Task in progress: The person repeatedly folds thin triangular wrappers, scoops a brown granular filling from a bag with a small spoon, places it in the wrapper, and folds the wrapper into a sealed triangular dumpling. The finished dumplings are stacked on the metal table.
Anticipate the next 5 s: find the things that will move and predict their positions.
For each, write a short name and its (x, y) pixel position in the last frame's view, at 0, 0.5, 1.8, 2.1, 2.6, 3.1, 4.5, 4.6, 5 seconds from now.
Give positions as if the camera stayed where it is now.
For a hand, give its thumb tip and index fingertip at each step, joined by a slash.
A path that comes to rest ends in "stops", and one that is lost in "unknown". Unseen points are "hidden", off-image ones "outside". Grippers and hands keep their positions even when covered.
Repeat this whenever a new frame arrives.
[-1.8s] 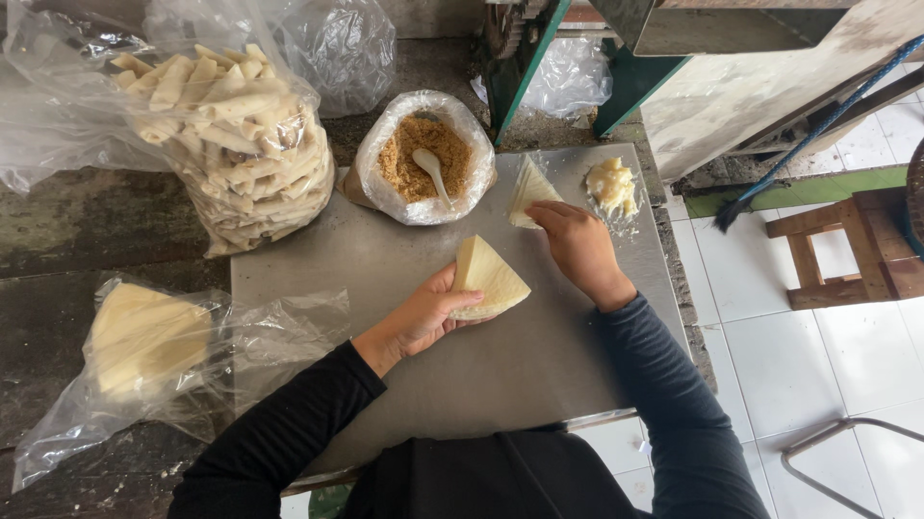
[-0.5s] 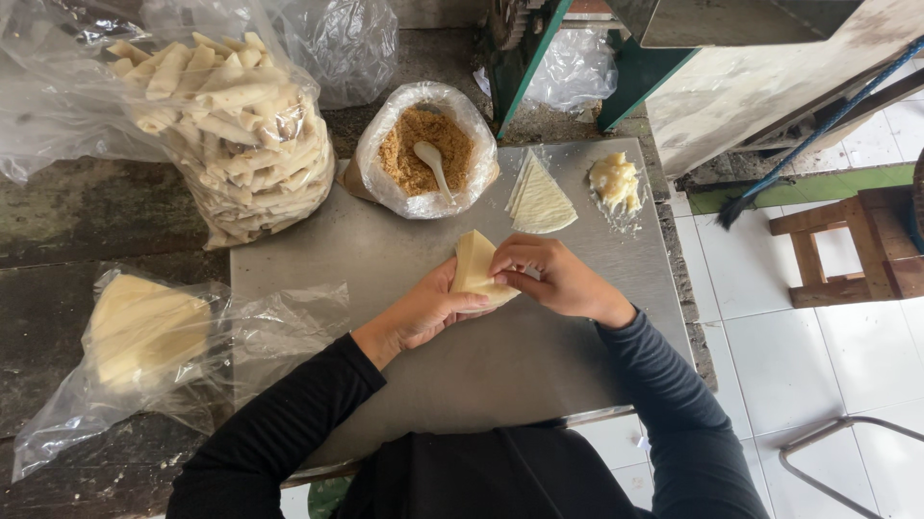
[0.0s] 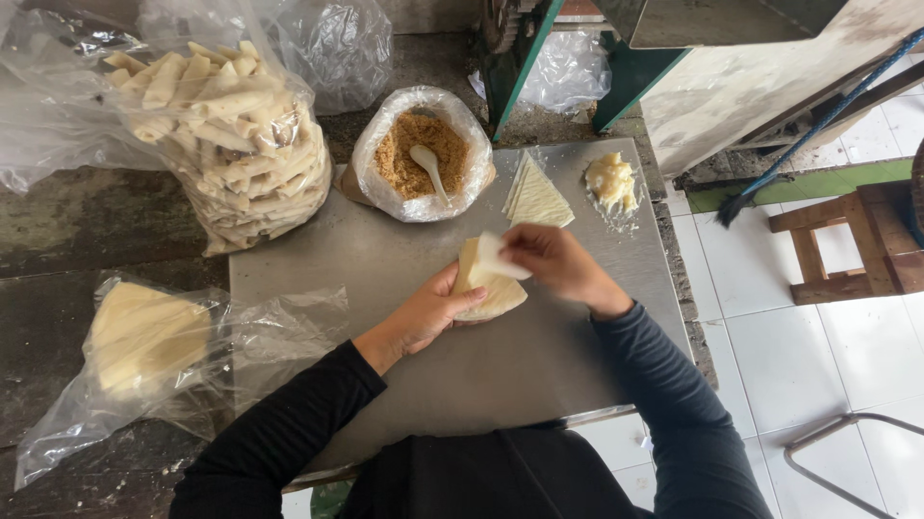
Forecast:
thin triangular wrapper: (500, 258) (538, 201) (545, 208) (545, 208) (545, 208) (545, 208) (545, 208) (545, 208) hidden
thin triangular wrapper: hidden hidden hidden hidden (485, 271) (487, 273) (552, 198) (577, 176) (546, 206)
left hand: (483, 290)/(494, 262) (485, 291)/(496, 265) (460, 260)/(489, 271) (466, 266)/(491, 270) (487, 302)/(492, 267) (493, 312)/(495, 266) (475, 275)/(488, 260) stops
right hand: (510, 256)/(502, 250) (556, 209)/(545, 201) (499, 303)/(490, 286) (501, 301)/(493, 289) (502, 300)/(495, 291) (500, 288)/(494, 284) (562, 206)/(558, 197) (572, 196)/(568, 186) (560, 223)/(546, 218)

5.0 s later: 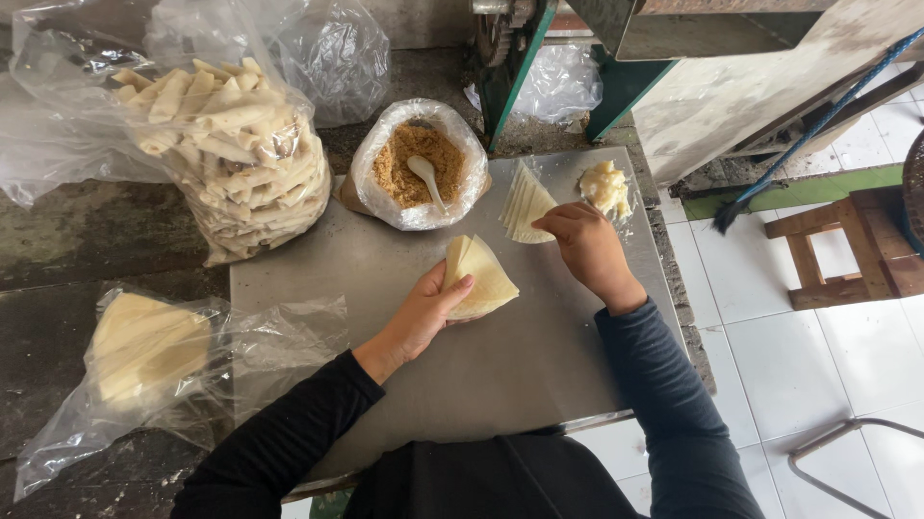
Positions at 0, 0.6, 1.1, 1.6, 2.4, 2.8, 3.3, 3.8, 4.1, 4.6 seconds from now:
thin triangular wrapper: hidden hidden (484, 272) (547, 206) (543, 222) (546, 225) (546, 225) (546, 225) (546, 225) hidden
thin triangular wrapper: hidden hidden hidden hidden hidden (479, 277) (481, 286) (483, 323) (562, 238) (541, 275)
left hand: (469, 277)/(482, 261) (471, 283)/(482, 258) (480, 304)/(486, 266) (480, 306)/(486, 267) (479, 314)/(484, 265) (480, 320)/(486, 272) (479, 297)/(490, 269) (479, 300)/(496, 273) (476, 305)/(494, 278) (473, 305)/(491, 275)
right hand: (553, 227)/(539, 223) (533, 251)/(523, 233) (493, 293)/(485, 282) (563, 211)/(557, 203) (530, 264)/(528, 244) (497, 306)/(488, 293) (495, 301)/(495, 296) (506, 290)/(501, 280) (572, 208)/(570, 201) (550, 250)/(541, 249)

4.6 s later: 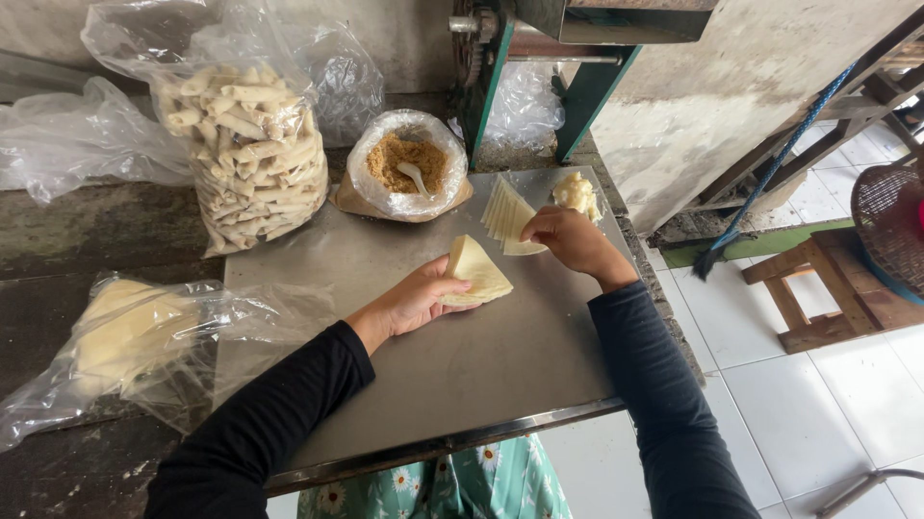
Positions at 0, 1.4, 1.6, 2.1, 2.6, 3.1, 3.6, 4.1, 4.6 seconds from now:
thin triangular wrapper: hidden (474, 264) (482, 267) (524, 214) (527, 234) (535, 229) (535, 229) (535, 229) hidden
thin triangular wrapper: hidden hidden hidden hidden hidden hidden (477, 262) (482, 272) (535, 239)
left hand: (467, 284)/(482, 263) (465, 264)/(482, 266) (471, 278)/(483, 264) (470, 277)/(482, 261) (472, 278)/(483, 264) (471, 273)/(485, 261) (475, 287)/(490, 266) stops
right hand: (532, 238)/(524, 237) (480, 283)/(480, 278) (483, 266)/(481, 265) (538, 211)/(534, 212) (535, 247)/(531, 243) (520, 250)/(516, 243) (485, 292)/(477, 279) (498, 267)/(491, 261) (545, 228)/(538, 226)

